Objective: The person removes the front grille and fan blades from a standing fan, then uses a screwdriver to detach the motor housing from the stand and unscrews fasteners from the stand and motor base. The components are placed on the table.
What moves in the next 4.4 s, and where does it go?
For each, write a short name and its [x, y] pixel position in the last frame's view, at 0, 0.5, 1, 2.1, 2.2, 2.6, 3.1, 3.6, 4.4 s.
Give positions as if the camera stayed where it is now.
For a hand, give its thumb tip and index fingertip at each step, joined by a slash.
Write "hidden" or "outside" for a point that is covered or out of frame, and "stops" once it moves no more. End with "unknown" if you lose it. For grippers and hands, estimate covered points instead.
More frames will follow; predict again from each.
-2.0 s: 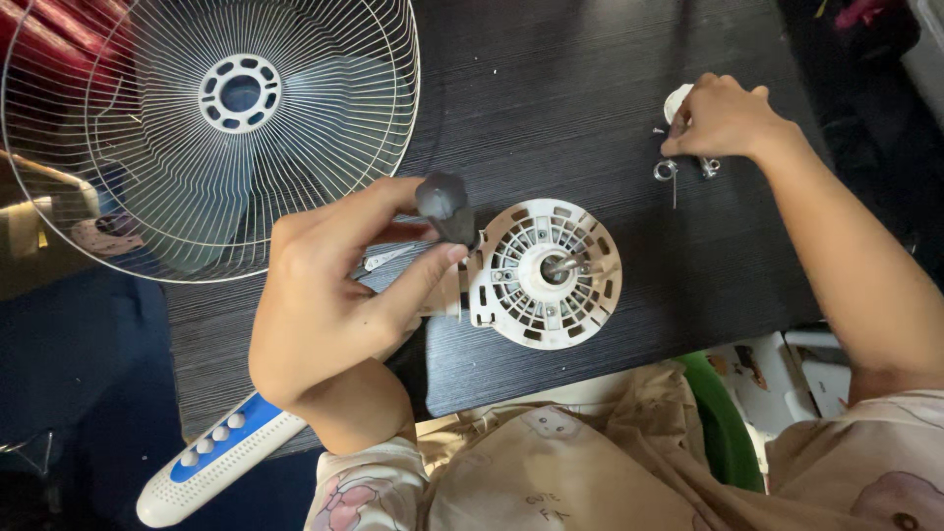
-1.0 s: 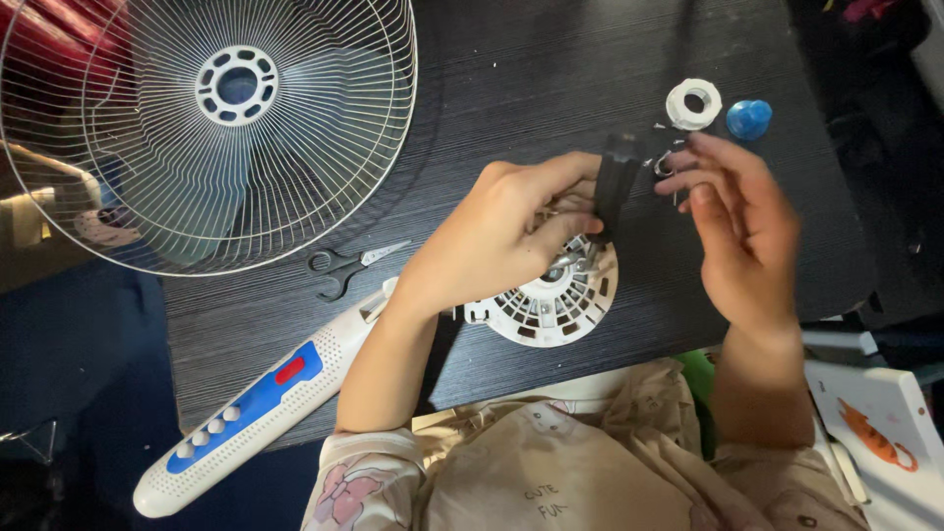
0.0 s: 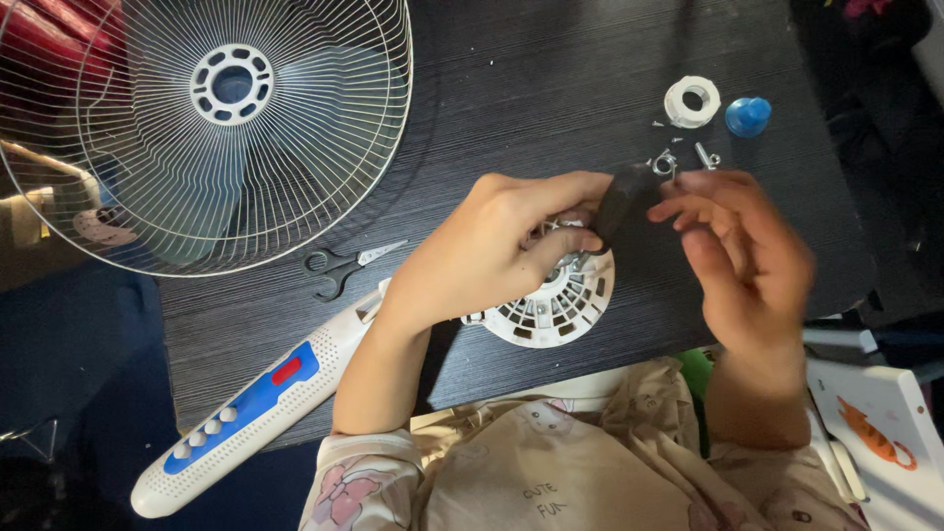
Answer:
black-handled screwdriver: [619, 209] [630, 229] [623, 237] [620, 254] [621, 260] [615, 255] [616, 251] [609, 264] [570, 199]
left hand: [580, 236]/[619, 187] [593, 262]/[606, 229] [597, 285]/[615, 234] [620, 297]/[610, 239] [624, 298]/[617, 235] [614, 290]/[616, 238] [609, 287]/[632, 226] [604, 296]/[622, 250] [549, 234]/[559, 183]
right hand: [687, 229]/[690, 179] [600, 236]/[633, 191] [666, 269]/[643, 230] [661, 284]/[655, 244] [648, 284]/[648, 233] [636, 281]/[634, 240] [668, 247]/[655, 239] [677, 274]/[660, 250] [642, 257]/[640, 237]

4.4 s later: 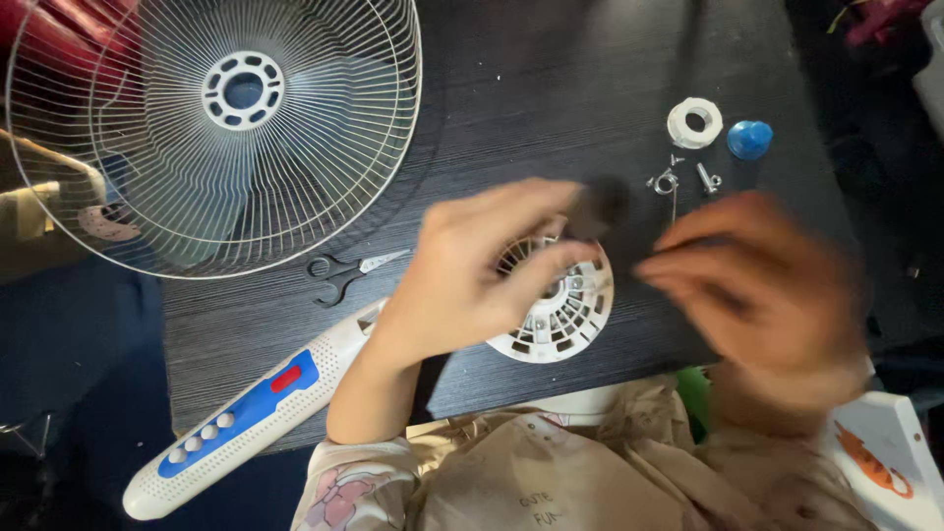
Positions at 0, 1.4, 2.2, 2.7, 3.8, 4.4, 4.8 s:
black-handled screwdriver: [590, 215] [484, 213] [569, 305] [588, 303] [615, 308] [586, 315] [611, 334]
left hand: [567, 249]/[580, 199] [519, 264]/[512, 209] [557, 340]/[570, 286] [577, 335]/[603, 276] [590, 339]/[599, 292] [567, 344]/[595, 272] [582, 365]/[598, 310]
right hand: [655, 275]/[655, 255] [680, 174]/[686, 164] [658, 181]/[654, 174] [646, 251]/[646, 239] [639, 368]/[676, 263] [600, 323]/[600, 303] [607, 384]/[612, 355]

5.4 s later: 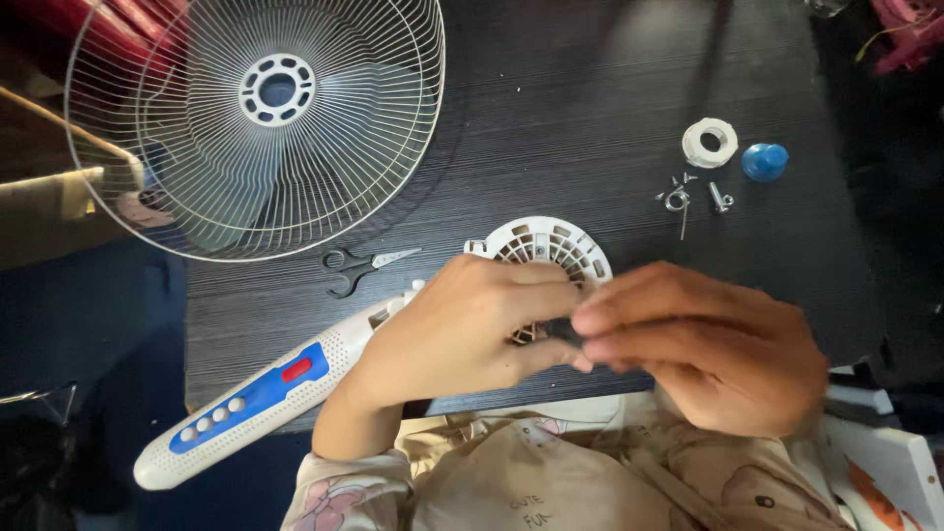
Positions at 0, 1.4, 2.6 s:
left hand: [576, 365]/[579, 319] [571, 348]/[554, 311] [567, 362]/[568, 316]
right hand: [596, 361]/[602, 338] [600, 359]/[582, 336] [620, 360]/[610, 332]

